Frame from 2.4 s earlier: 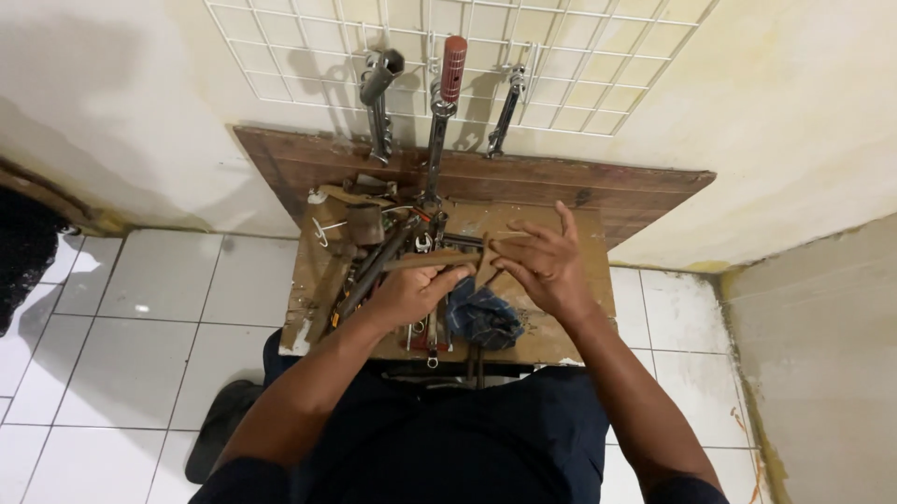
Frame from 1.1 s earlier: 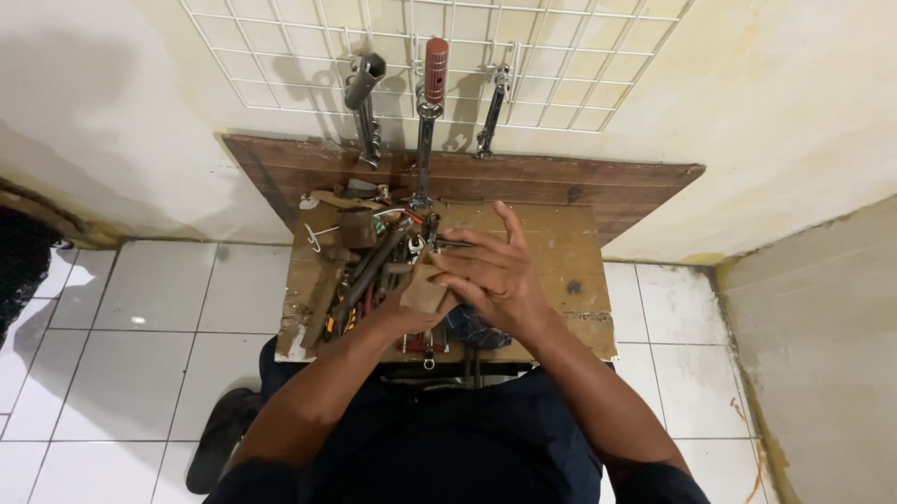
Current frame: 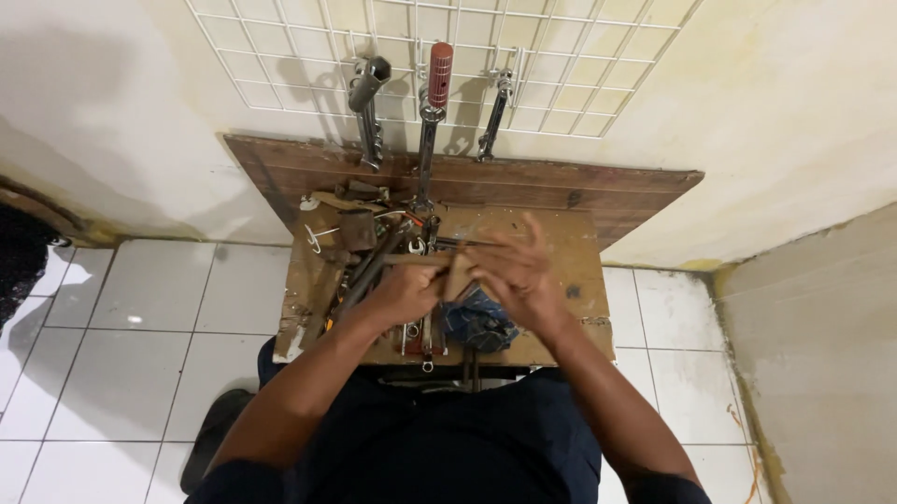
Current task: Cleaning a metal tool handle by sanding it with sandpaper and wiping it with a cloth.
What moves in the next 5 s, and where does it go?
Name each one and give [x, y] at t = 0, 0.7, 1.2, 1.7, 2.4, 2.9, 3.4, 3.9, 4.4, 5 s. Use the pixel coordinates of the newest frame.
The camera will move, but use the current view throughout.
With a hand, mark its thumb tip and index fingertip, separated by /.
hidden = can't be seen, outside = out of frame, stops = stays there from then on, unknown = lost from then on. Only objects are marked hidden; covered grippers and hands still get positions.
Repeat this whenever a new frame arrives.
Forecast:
rusty T-handle socket wrench: [418, 260] [436, 267] [410, 232] [437, 237] [439, 229] [456, 242] [441, 236] [449, 241] [447, 259] [451, 259]
piece of brown sandpaper: [460, 274] [503, 240] [507, 245] [487, 248] [478, 248] [486, 265] [496, 276] [480, 275] [473, 286] [475, 286]
left hand: [451, 286]/[459, 274] [451, 282]/[460, 277] [440, 246]/[455, 247] [457, 260]/[464, 259] [457, 246]/[466, 256] [468, 267]/[473, 281] [448, 248]/[456, 254] [460, 262]/[463, 269] [451, 279]/[453, 294] [454, 284]/[450, 303]
right hand: [469, 268]/[464, 252] [516, 244]/[515, 245] [525, 247]/[521, 248] [512, 253]/[509, 248] [487, 251]/[485, 242] [489, 242]/[487, 238] [499, 265]/[496, 253] [479, 260]/[479, 255] [477, 275]/[478, 267] [473, 278]/[476, 282]

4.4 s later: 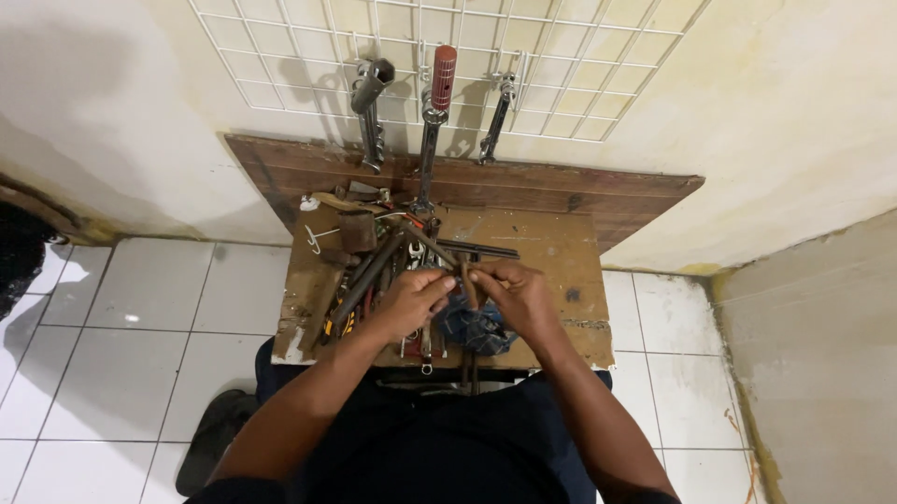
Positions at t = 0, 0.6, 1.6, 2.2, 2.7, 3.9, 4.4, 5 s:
rusty T-handle socket wrench: [443, 259] [448, 259] [449, 255] [462, 267] [456, 267] [461, 285] [447, 263] [439, 256]
piece of brown sandpaper: [469, 286] [472, 286] [457, 256] [488, 270] [477, 270] [457, 250] [445, 235] [458, 247]
left hand: [447, 279]/[449, 294] [450, 283]/[446, 302] [463, 282]/[453, 309] [437, 284]/[438, 280] [434, 289]/[437, 288] [442, 298]/[450, 302] [432, 282]/[440, 289] [426, 279]/[435, 277]
right hand: [473, 274]/[474, 266] [469, 277]/[473, 281] [459, 251]/[464, 250] [489, 264]/[496, 268] [482, 261]/[490, 269] [464, 242]/[473, 257] [451, 230]/[453, 238] [461, 239]/[465, 238]

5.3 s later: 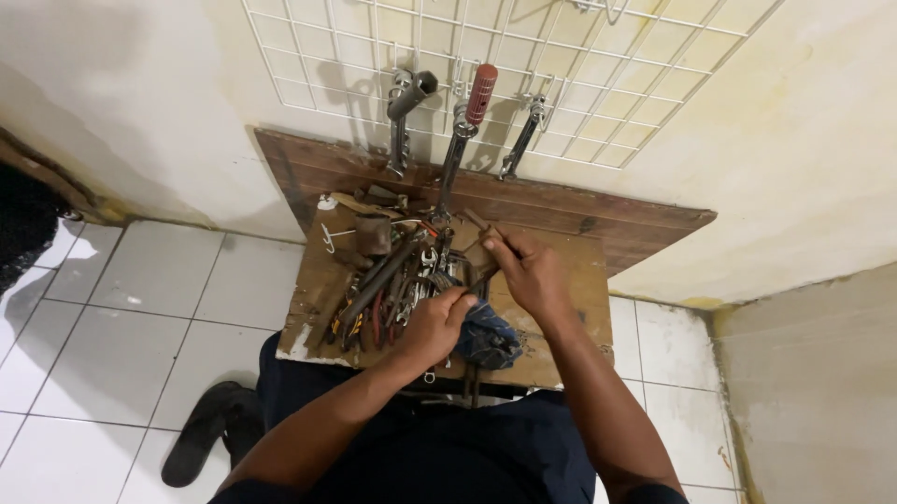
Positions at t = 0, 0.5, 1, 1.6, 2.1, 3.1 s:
rusty T-handle socket wrench: [478, 283] [482, 279] [484, 264] [523, 258] [516, 260] [445, 278]
piece of brown sandpaper: [479, 253] [491, 252] [481, 262] [510, 261] [493, 280] [500, 312]
left hand: [470, 297]/[472, 294] [475, 293]/[477, 294] [477, 286]/[479, 278] [472, 329]/[456, 338] [468, 337]/[447, 349] [417, 341]/[407, 356]
right hand: [486, 249]/[488, 241] [500, 243]/[503, 234] [494, 257]/[488, 274] [536, 249]/[521, 258] [500, 270]/[494, 283] [490, 313]/[501, 303]

